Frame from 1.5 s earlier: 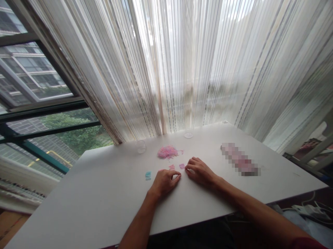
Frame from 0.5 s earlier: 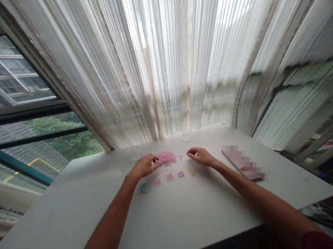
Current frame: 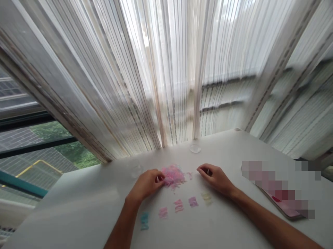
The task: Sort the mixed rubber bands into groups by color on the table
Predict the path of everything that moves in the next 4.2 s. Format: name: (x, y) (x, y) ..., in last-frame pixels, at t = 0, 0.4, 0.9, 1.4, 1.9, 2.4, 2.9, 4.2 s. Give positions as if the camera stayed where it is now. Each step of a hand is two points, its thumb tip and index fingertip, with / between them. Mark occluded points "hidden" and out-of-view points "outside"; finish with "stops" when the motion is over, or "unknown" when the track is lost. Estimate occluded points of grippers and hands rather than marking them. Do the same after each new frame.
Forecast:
left hand: (165, 182)/(165, 182) (163, 178)/(164, 180) (164, 181)/(166, 181) (167, 183)/(169, 182) (158, 187)/(161, 179) (161, 186)/(164, 185) (161, 183)/(162, 181) (164, 178)/(166, 179)

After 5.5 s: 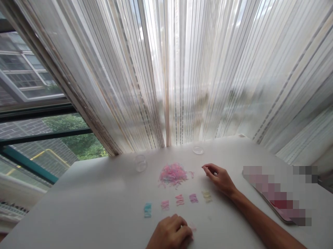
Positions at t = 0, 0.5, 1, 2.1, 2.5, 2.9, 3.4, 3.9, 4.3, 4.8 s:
left hand: (189, 234)/(190, 235) (187, 235)/(187, 226) (183, 234)/(186, 232) (183, 236)/(185, 235) (185, 242)/(186, 229) (182, 236)/(185, 232) (184, 239)/(185, 230) (186, 243)/(189, 242) stops
right hand: (203, 167)/(202, 170) (201, 233)/(192, 221) (194, 235)/(191, 237) (197, 233)/(193, 234) (198, 234)/(193, 236) (199, 232)/(196, 233) (198, 233)/(195, 233) (197, 237)/(194, 238) (197, 239)/(193, 238) (197, 239)/(196, 242)

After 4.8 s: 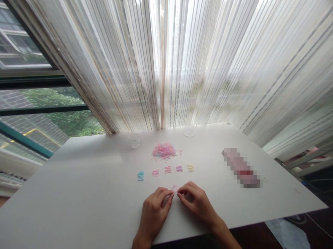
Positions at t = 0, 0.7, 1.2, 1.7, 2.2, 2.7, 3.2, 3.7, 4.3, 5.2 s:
yellow rubber band: (177, 193) (192, 172) (191, 173) (192, 174) (192, 173) (194, 173) hidden hidden hidden hidden
left hand: (171, 196)/(174, 196) (171, 196)/(174, 196) (171, 196)/(174, 196) (171, 196)/(174, 196) (171, 196)/(174, 195) (172, 196)/(173, 195) (171, 196)/(173, 195) (169, 195)/(171, 188) stops
right hand: (180, 195)/(178, 196) (196, 174)/(193, 173) (196, 177)/(190, 175) (196, 176)/(192, 177) (196, 177)/(192, 179) (198, 175)/(195, 176) (197, 175)/(194, 176) (191, 186)/(187, 185) (181, 194)/(179, 195) (184, 190)/(182, 192)

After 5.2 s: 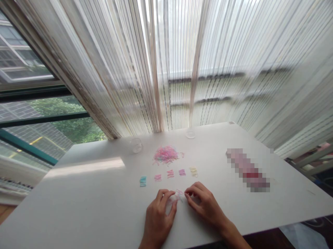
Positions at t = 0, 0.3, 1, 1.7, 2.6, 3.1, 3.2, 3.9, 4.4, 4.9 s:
left hand: (173, 201)/(176, 195) (174, 200)/(176, 197) (173, 199)/(175, 199) (153, 186)/(154, 186) (154, 181)/(155, 180) (167, 196)/(169, 191) (173, 200)/(175, 194) (171, 198)/(175, 193) (171, 198)/(175, 195) (170, 198)/(173, 197)

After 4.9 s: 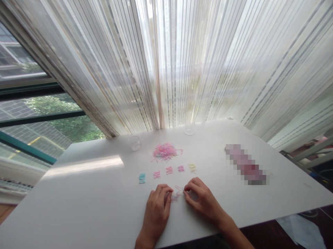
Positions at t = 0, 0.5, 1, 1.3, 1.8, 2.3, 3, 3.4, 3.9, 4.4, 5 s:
yellow rubber band: hidden hidden hidden hidden (182, 189) (195, 165) hidden hidden hidden hidden hidden
right hand: (187, 192)/(185, 195) (187, 194)/(185, 195) (183, 195)/(179, 195) (183, 195)/(180, 196) (186, 191)/(184, 191) (199, 165)/(197, 165) (198, 171)/(195, 171) (183, 197)/(181, 196) (183, 196)/(181, 198) stops

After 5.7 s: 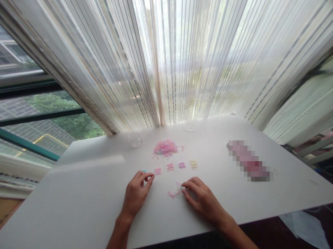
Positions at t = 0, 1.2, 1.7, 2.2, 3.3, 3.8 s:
pink rubber band: (155, 175) (170, 169) (164, 169) (157, 177) (158, 178) hidden
left hand: (152, 177)/(153, 176) (167, 172)/(168, 172) (161, 169)/(161, 169) (154, 179)/(155, 179) (153, 180)/(156, 180) (156, 179)/(158, 180)

